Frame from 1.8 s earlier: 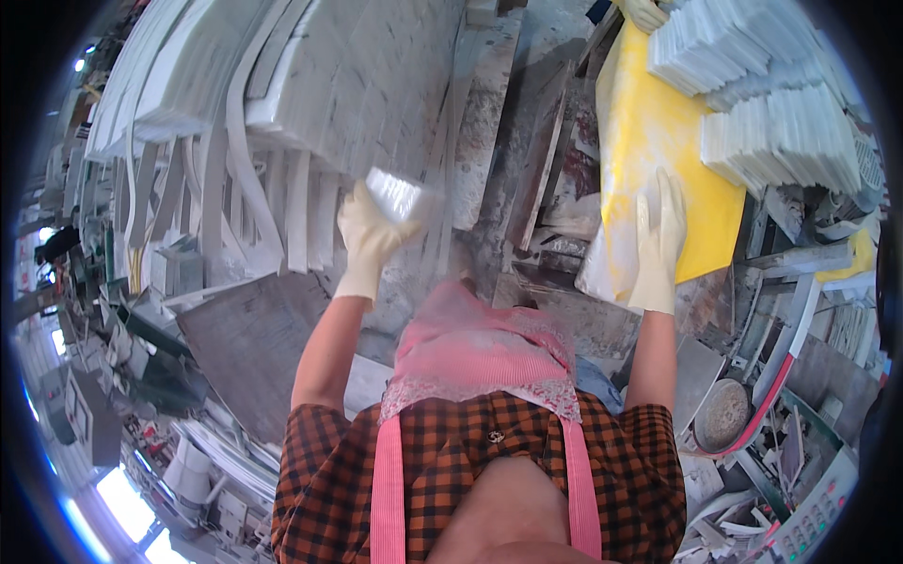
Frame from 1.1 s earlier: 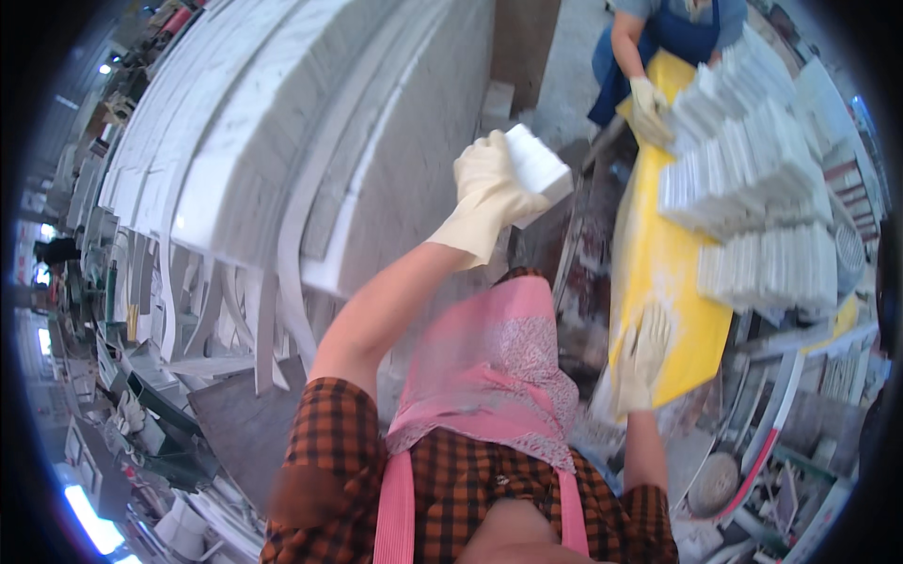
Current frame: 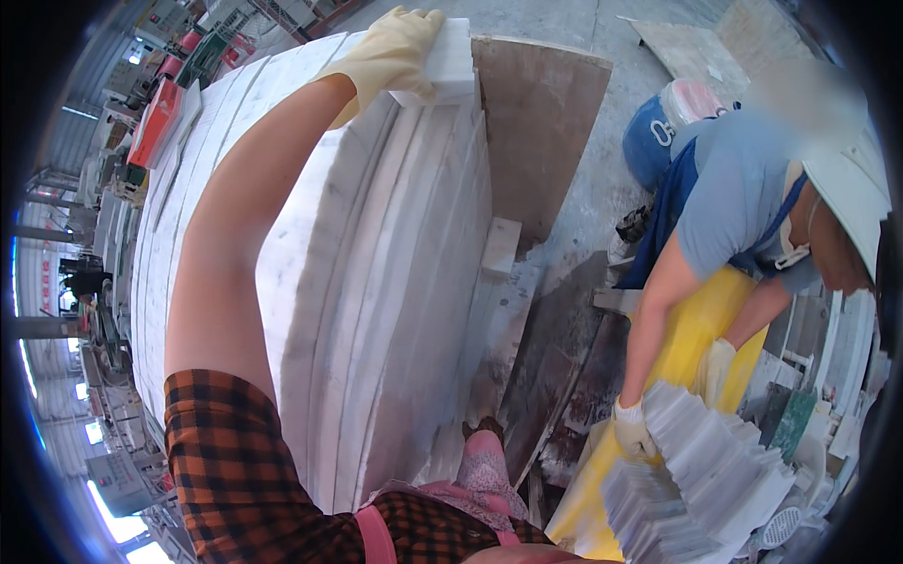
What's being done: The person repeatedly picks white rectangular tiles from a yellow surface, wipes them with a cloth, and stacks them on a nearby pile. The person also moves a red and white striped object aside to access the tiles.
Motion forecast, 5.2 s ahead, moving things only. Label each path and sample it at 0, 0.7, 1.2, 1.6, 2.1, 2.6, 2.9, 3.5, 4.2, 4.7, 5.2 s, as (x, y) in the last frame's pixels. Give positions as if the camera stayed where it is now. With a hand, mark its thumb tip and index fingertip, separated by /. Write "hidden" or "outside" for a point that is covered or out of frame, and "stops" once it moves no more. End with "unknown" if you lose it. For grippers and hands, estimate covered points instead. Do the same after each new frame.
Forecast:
stack of white marble tiles: (442, 63) (440, 62) (443, 66) (448, 61) (441, 57) (441, 57) (441, 57) (449, 64) (449, 60) (462, 60) (445, 61)
left hand: (422, 88)/(435, 22) (421, 75)/(451, 26) (421, 76)/(450, 27) (422, 75)/(458, 10) (306, 177)/(304, 141) stops
right hand: (647, 355)/(664, 333) (581, 451)/(594, 441) (572, 466)/(582, 458) (534, 424)/(537, 410) (531, 63)/(531, 53) (506, 33)/(517, 25) (454, 48)/(467, 3) (461, 76)/(443, 23) (459, 39)/outside (483, 58)/(502, 27) (507, 39)/(508, 39)

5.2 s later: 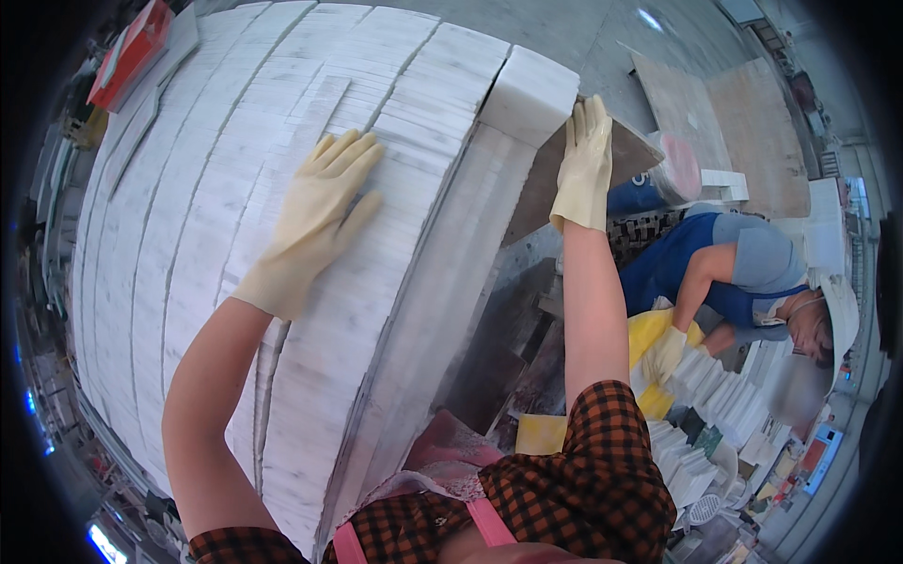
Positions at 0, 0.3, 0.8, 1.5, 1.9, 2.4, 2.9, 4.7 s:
left hand: (376, 194)/(379, 146) (377, 194)/(379, 146) (377, 192)/(380, 145) (381, 187)/(383, 142) (380, 186)/(381, 143) (377, 186)/(385, 140) (364, 521)/(366, 515) outside/(589, 556)
right hand: (609, 114)/(592, 97) (567, 110)/(555, 108) (598, 100)/(589, 91) (611, 127)/(586, 116) (580, 109)/(555, 97) (554, 247)/(542, 227) (455, 475)/(448, 457) (598, 553)/(614, 550)

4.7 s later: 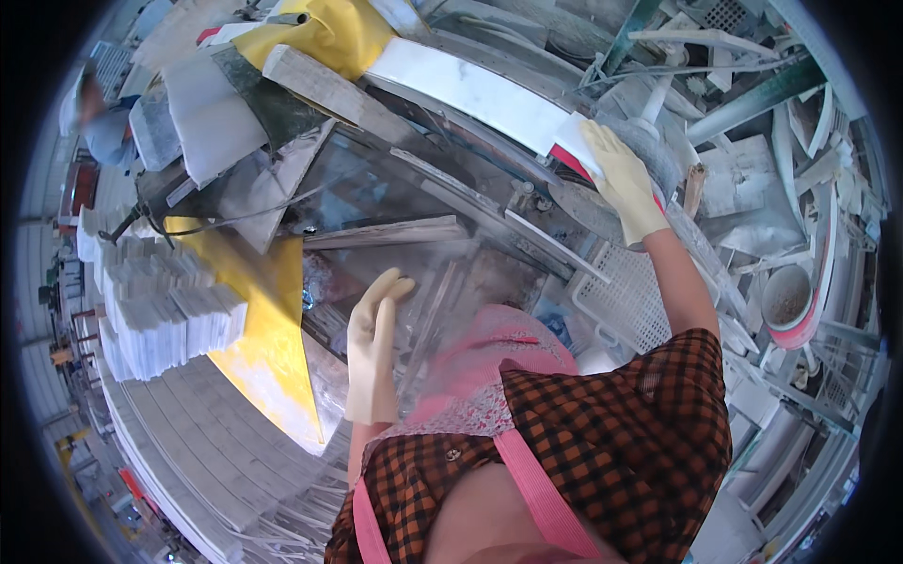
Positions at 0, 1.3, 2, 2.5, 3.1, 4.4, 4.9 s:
stack of white marble tiles: (578, 141) (340, 261) (288, 373) (282, 399) (283, 392) (283, 377) (282, 373)
white marble tiles: hidden hidden hidden (515, 104) (491, 90) (302, 321) hidden
left hand: (388, 300)/(391, 275) (321, 378)/(316, 362) (292, 369)/(280, 375) (281, 388)/(280, 381) (284, 383)/(281, 389) (277, 369)/(274, 370) (285, 361)/(280, 375)
right hand: (590, 170)/(581, 127) (341, 265)/(342, 246) (336, 375)/(311, 362) (564, 133)/(556, 111) (519, 109)/(503, 85) (300, 315)/(302, 303) (303, 381)/(296, 369)

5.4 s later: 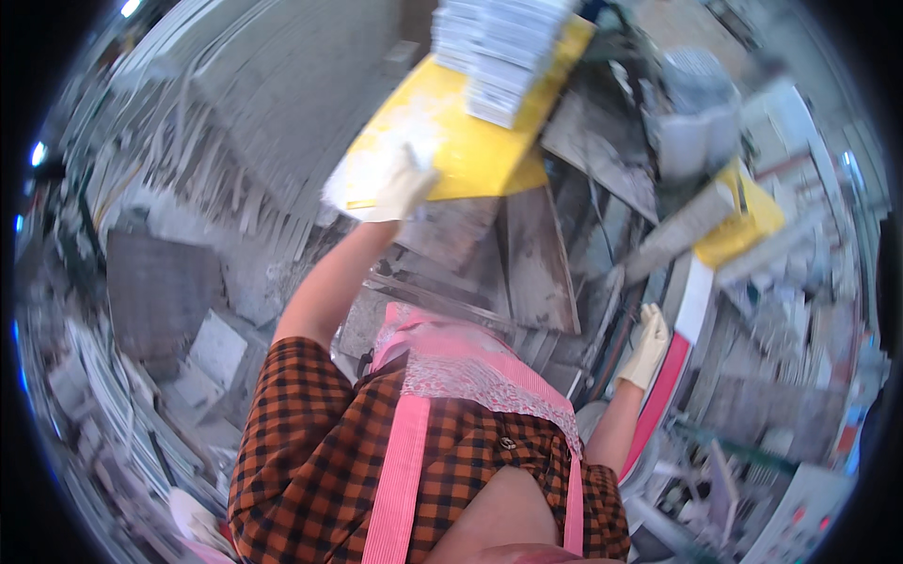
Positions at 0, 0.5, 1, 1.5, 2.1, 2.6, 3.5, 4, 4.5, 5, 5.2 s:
stack of white marble tiles: (411, 155) (403, 156) (397, 156) (395, 154) (396, 151) (400, 149) (407, 155) (406, 179) (402, 174) (412, 173) (413, 175)
white marble tiles: hidden hidden hidden hidden (668, 343) (674, 329) (588, 232) (445, 174) (442, 172) hidden hidden
left hand: (434, 173)/(403, 146) (419, 165)/(401, 142) (423, 176)/(392, 143) (418, 158)/(399, 149) (416, 164)/(390, 140) (424, 168)/(392, 137) (434, 162)/(407, 142) (425, 163)/(411, 151) (414, 162)/(411, 145) (436, 168)/(413, 140) (435, 167)/(413, 135)
right hand: (655, 309)/(648, 301) (684, 312)/(700, 313) (682, 265)/(700, 265) (668, 313)/(686, 306) (646, 375)/(671, 352) (654, 350)/(681, 321) (606, 237)/(596, 230) (420, 178)/(441, 162) (413, 185)/(439, 162) (423, 220)/(449, 165) (430, 228)/(440, 165)

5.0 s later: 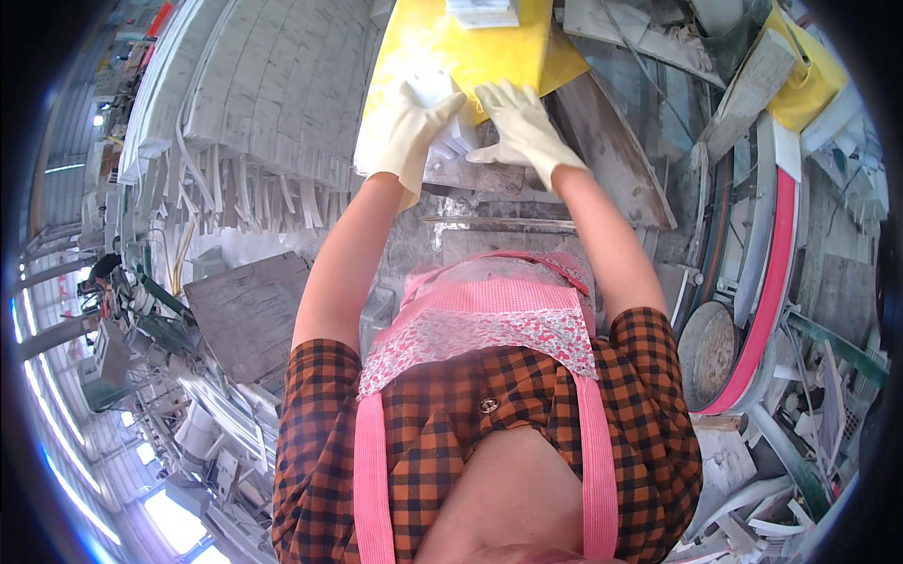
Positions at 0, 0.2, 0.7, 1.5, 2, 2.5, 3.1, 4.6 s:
stack of white marble tiles: (440, 113) (443, 114) (437, 118) (421, 122) (417, 127) (430, 115) (431, 115) (436, 96)
white marble tiles: (787, 149) (787, 149) (787, 149) (777, 138) (774, 142) (774, 198) (771, 265) (723, 147)
left hand: (462, 99)/(426, 79) (462, 98)/(424, 75) (449, 97)/(425, 82) (432, 105)/(381, 94) (424, 109)/(374, 100) (441, 100)/(395, 86) (436, 91)/(401, 82) (462, 93)/(426, 80)
right hand: (474, 156)/(477, 89) (486, 161)/(469, 92) (480, 131)/(474, 71) (759, 132)/(789, 145) (759, 124)/(787, 143) (760, 188)/(787, 203) (775, 288)/(790, 272) (725, 147)/(723, 138)

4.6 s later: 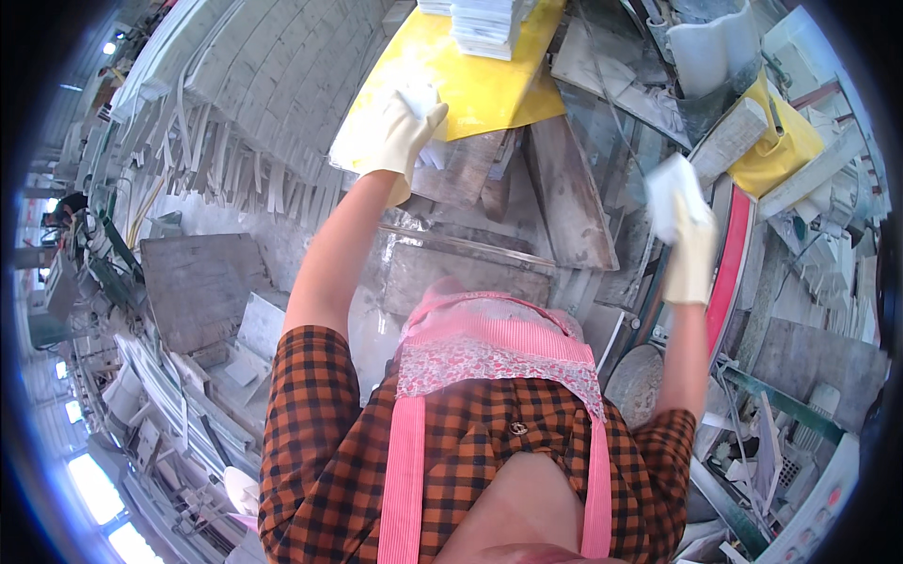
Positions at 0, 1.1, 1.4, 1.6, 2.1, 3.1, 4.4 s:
stack of white marble tiles: (418, 107) (435, 114) (438, 116) (432, 114) (433, 123) (428, 119) (250, 192)
left hand: (441, 109)/(413, 91) (469, 134)/(404, 96) (444, 147)/(415, 81) (437, 145)/(425, 73) (456, 145)/(379, 135) (446, 151)/(391, 83) (261, 205)/(250, 203)
right hand: (675, 196)/(676, 190) (437, 167)/(461, 131) (423, 179)/(451, 137) (454, 157)/(465, 144) unknown

